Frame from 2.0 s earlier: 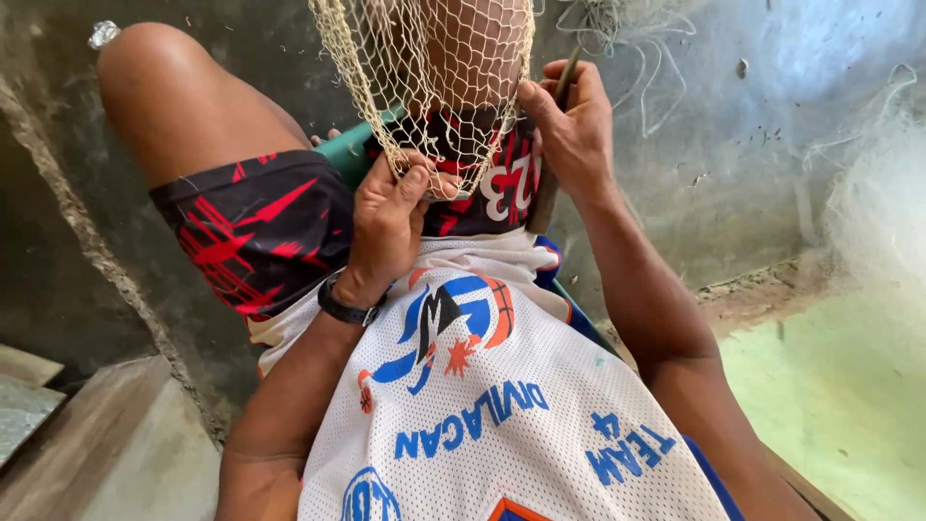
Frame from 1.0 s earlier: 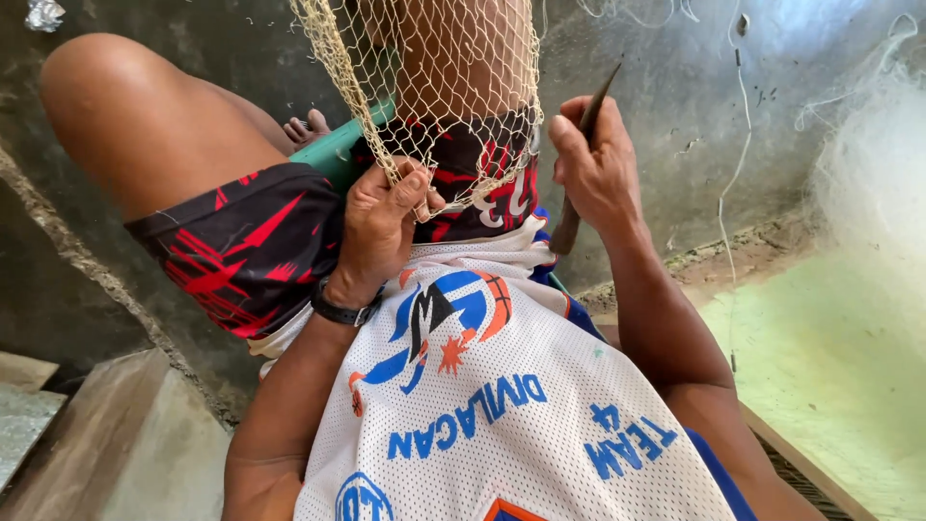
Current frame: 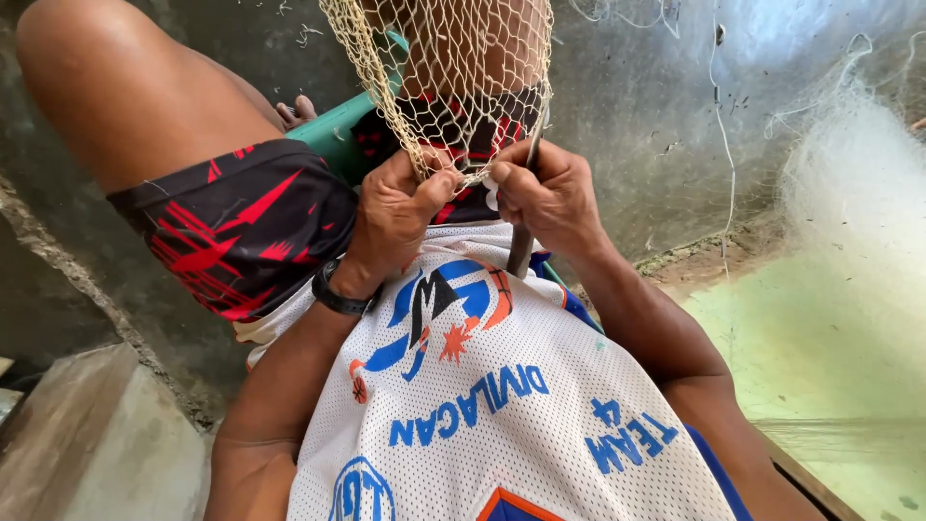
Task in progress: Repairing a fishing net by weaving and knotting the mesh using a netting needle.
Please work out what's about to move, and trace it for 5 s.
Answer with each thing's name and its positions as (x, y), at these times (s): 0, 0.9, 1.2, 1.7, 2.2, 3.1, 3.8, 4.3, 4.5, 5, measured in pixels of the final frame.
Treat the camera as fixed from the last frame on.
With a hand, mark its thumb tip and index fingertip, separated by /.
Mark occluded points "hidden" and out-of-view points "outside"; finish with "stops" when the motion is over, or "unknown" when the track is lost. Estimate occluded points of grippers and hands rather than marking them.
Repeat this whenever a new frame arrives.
beige fishing net: (446, 80) (449, 77) (455, 77) (458, 83) stops
knife with dark wooden handle: (527, 195) (498, 190) (511, 216) (511, 215) (513, 219) (540, 213) (517, 210) stops
left hand: (455, 180)/(454, 170) (471, 180)/(470, 174) (469, 172)/(470, 167) (475, 180)/(476, 169) (475, 176)/(474, 166) (468, 162)/(476, 170) (482, 178)/(486, 176) (482, 175)/(486, 171) (483, 176)/(486, 173) (479, 168)/(484, 169)
right hand: (497, 167)/(495, 169) (476, 177)/(482, 204) (495, 171)/(470, 203) (495, 168)/(481, 213) (499, 171)/(483, 214) (509, 186)/(508, 191) (507, 182)/(488, 220) (517, 181)/(491, 220) stops

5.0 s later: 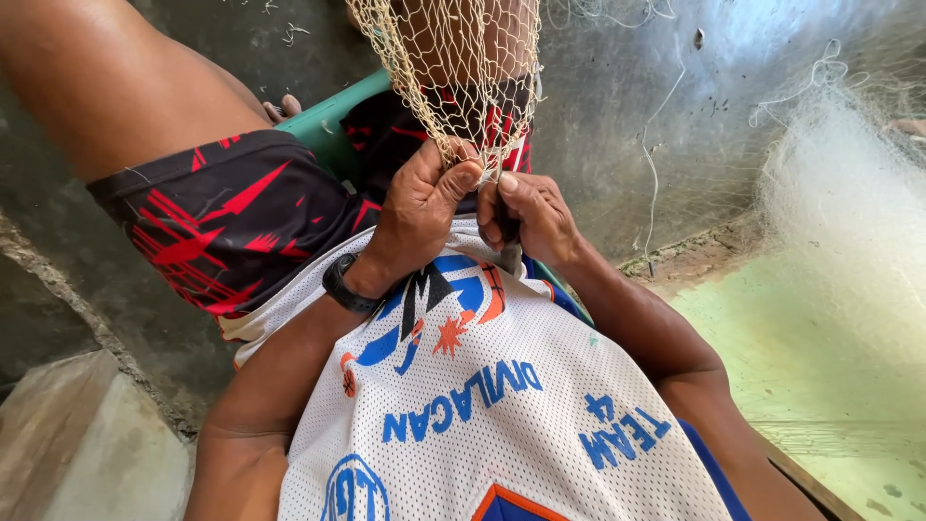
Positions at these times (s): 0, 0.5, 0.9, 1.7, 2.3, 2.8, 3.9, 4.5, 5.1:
beige fishing net: (456, 75) (460, 73) (460, 67) (452, 71) (453, 70) (456, 66) (448, 53) (445, 54) (453, 54)
knife with dark wooden handle: (508, 205) (506, 209) (468, 287) (499, 164) (506, 182) (472, 305) (557, 126) (544, 139) (532, 139)
left hand: (471, 158)/(477, 161) (474, 159)/(482, 167) (460, 145)/(467, 150) (479, 170)/(487, 164) (460, 157)/(469, 160) (458, 147)/(466, 157) (471, 120)/(450, 100) (451, 112)/(458, 115) (463, 117)/(477, 115)
right hand: (507, 179)/(482, 216) (507, 182)/(482, 219) (456, 289)/(476, 308) (495, 157)/(495, 185) (501, 168)/(486, 207) (458, 294)/(476, 315) (514, 115)/(523, 113) (498, 122)/(514, 115) (510, 153)/(503, 142)

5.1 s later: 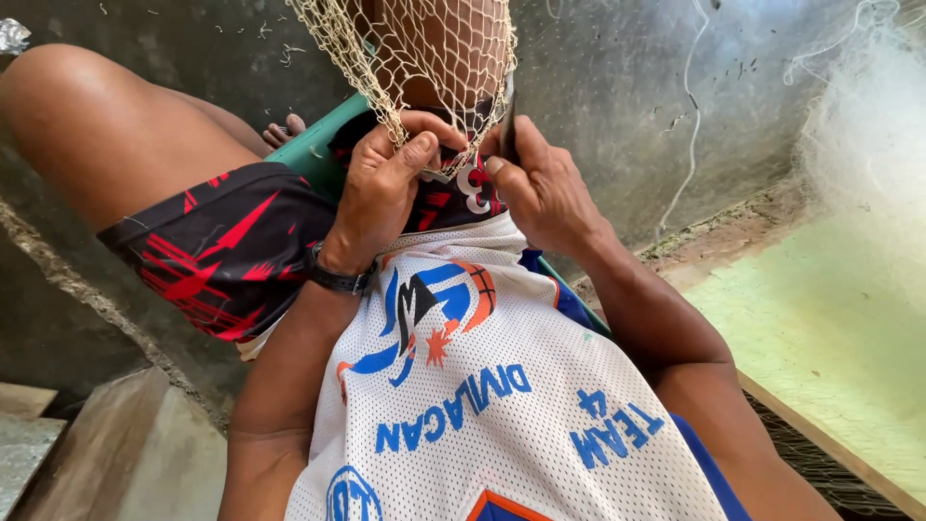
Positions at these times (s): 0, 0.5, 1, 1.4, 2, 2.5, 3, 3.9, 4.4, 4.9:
beige fishing net: (420, 72) (395, 47) (363, 12) (380, 35) (351, 25) (368, 72) (371, 66) (389, 57) (404, 55) (399, 63)
knife with dark wooden handle: (511, 145) (553, 137) (541, 113) (564, 149) (557, 203) (544, 222) (561, 193) (480, 155) (468, 148) (470, 149)
left hand: (434, 134)/(449, 130) (372, 119)/(387, 113) (348, 143)/(338, 119) (329, 158)/(328, 145) (314, 159)/(309, 138) (360, 213)/(371, 209) (336, 206)/(352, 134) (418, 170)/(420, 169) (452, 190)/(451, 154) (456, 190)/(459, 166)
right hand: (488, 163)/(483, 150) (536, 75)/(541, 79) (510, 76)/(533, 62) (533, 125)/(558, 102) (539, 170)/(549, 145) (517, 194)/(524, 171) (522, 176)/(541, 140) (455, 185)/(459, 155) (458, 167)/(473, 163) (468, 172)/(476, 176)

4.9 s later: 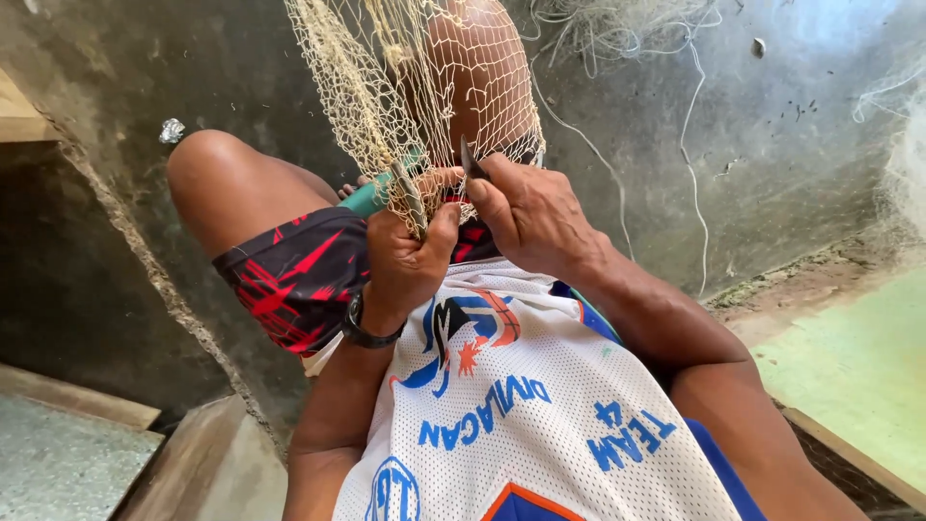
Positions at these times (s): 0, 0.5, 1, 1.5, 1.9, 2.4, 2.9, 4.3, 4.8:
beige fishing net: (415, 109) (419, 111) (415, 110) (412, 107) (427, 114) (407, 85) (404, 88) (421, 77) (411, 59)
knife with dark wooden handle: (476, 171) (475, 172) (483, 177) (485, 198) (499, 265) (632, 97) (557, 94) (498, 149) (504, 164)
left hand: (460, 199)/(463, 181) (452, 213)/(459, 205) (459, 202)/(472, 190) (466, 201)/(467, 188) (485, 234)/(481, 228) (391, 176)/(406, 176) (409, 164)/(418, 156) (403, 154)/(408, 144) (402, 142)/(405, 140)
right hand: (472, 187)/(484, 195) (473, 184)/(483, 200) (489, 180)/(496, 219) (484, 199)/(483, 232) (503, 267)/(518, 297) (679, 6)/(647, 35) (527, 93)/(523, 92) (466, 158)/(465, 148) (474, 171)/(473, 161)

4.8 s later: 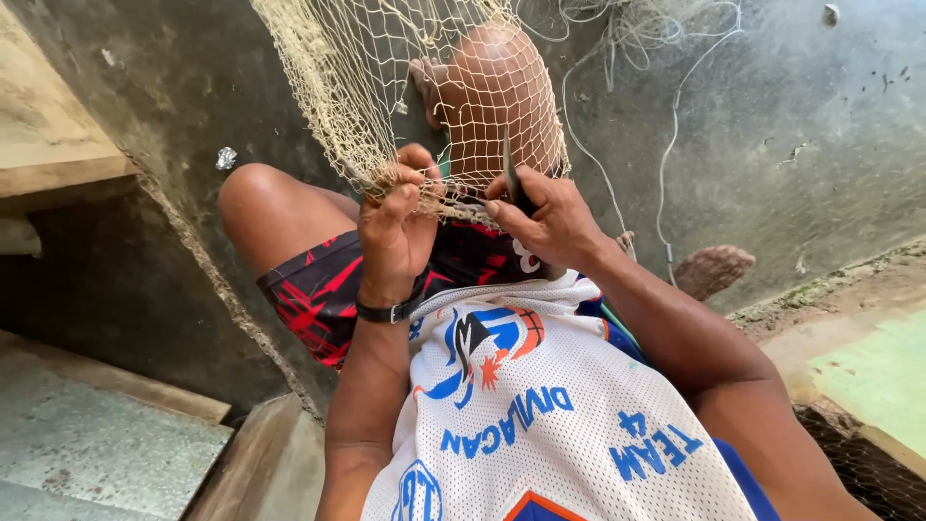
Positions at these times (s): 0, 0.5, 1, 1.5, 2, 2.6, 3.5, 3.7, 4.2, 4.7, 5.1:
knife with dark wooden handle: (518, 195) (528, 206) (520, 203) (478, 159) (478, 170) (486, 191) (506, 203) (509, 203) (516, 264) (658, 106) (531, 133)
left hand: (413, 185)/(417, 183) (383, 121)/(401, 111) (361, 135)/(386, 128) (386, 150)/(409, 145) (426, 169)/(453, 173) (458, 187)/(477, 185) (480, 197)/(484, 194) (481, 198)/(486, 197) (511, 232)/(516, 236) (417, 197)/(431, 188) (443, 177)/(442, 147)
right hand: (488, 204)/(487, 194) (499, 207)/(497, 200) (487, 215)/(491, 198) (453, 196)/(481, 162) (453, 212)/(475, 164) (491, 195)/(469, 192) (499, 204)/(511, 245) (504, 202)/(513, 244) (520, 266)/(526, 299) (732, 22)/(651, 58) (504, 148)/(507, 154)

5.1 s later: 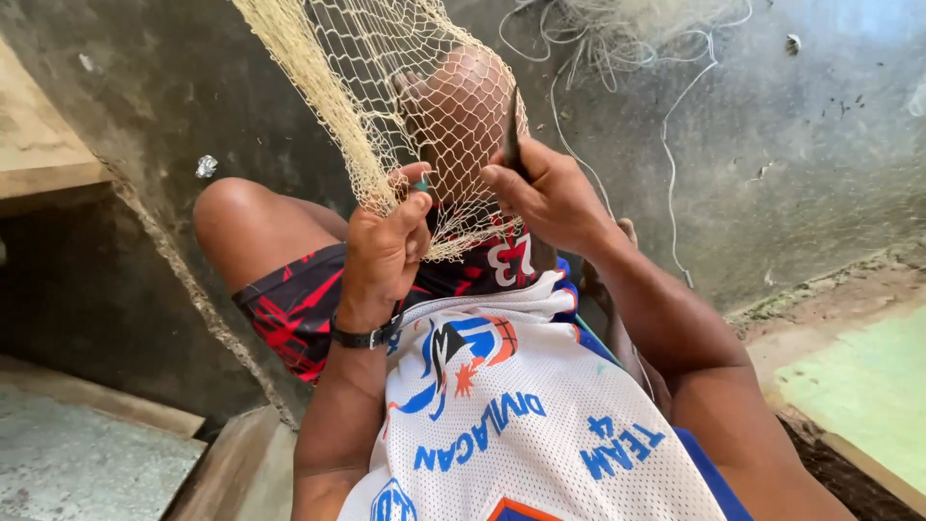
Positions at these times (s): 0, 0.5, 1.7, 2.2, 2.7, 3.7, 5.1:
beige fishing net: (398, 116) (411, 111) (431, 126) (418, 121) (433, 134) (436, 131) (397, 99)
knife with dark wooden handle: (514, 156) (470, 185) (495, 249) (556, 198) (508, 209) (505, 230) (543, 150)
left hand: (427, 197)/(427, 166) (452, 197)/(451, 186) (499, 230)/(497, 218) (490, 222)/(491, 225) (500, 226)/(502, 217) (488, 212)/(492, 208) (393, 184)/(385, 143)
right hand: (487, 170)/(490, 175) (462, 200)/(480, 201) (495, 247)/(499, 289) (535, 216)/(557, 208) (515, 220)/(534, 241) (500, 231)/(506, 277) (507, 138)/(525, 118)

